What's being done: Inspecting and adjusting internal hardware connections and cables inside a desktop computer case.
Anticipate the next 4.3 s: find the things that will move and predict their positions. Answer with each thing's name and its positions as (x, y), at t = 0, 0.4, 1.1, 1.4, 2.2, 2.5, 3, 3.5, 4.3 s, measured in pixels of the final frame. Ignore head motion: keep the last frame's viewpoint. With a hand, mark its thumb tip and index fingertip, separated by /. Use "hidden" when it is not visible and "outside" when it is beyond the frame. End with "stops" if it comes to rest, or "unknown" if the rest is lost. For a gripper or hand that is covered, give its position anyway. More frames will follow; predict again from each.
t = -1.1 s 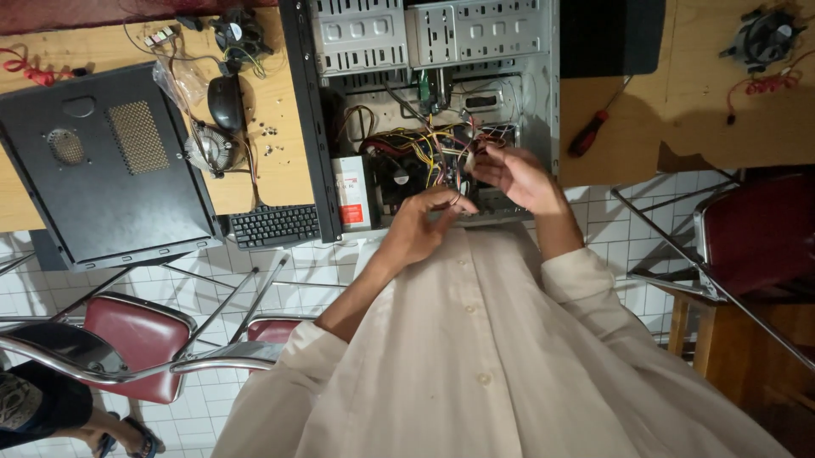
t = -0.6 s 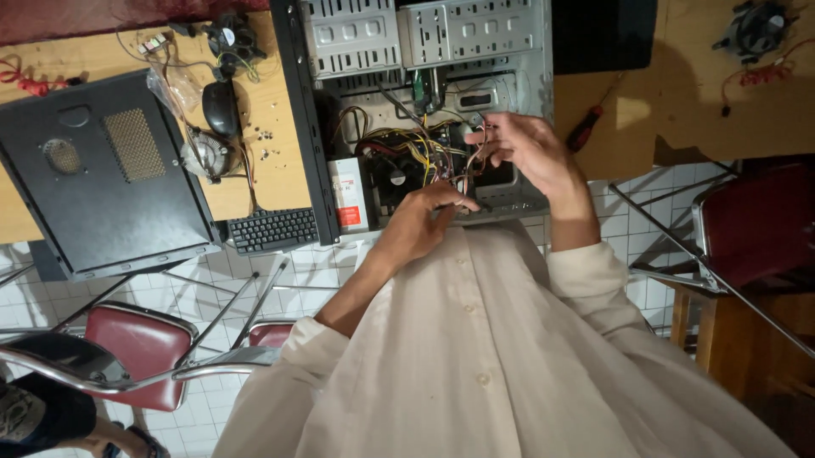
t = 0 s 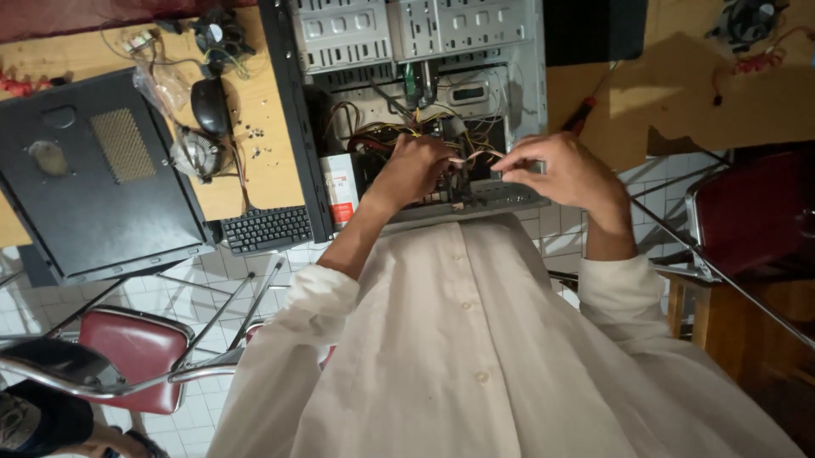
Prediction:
left hand: (452, 164)/(457, 165) (447, 164)/(458, 166) (456, 187)/(464, 173) (467, 163)/(476, 161) stops
right hand: (501, 183)/(497, 172) (498, 183)/(493, 177) (479, 183)/(478, 176) (479, 181)/(486, 181) (463, 163)/(467, 177) (464, 165)/(466, 175) (472, 172)/(474, 179) (472, 168)/(474, 182) (482, 173)/(477, 175)

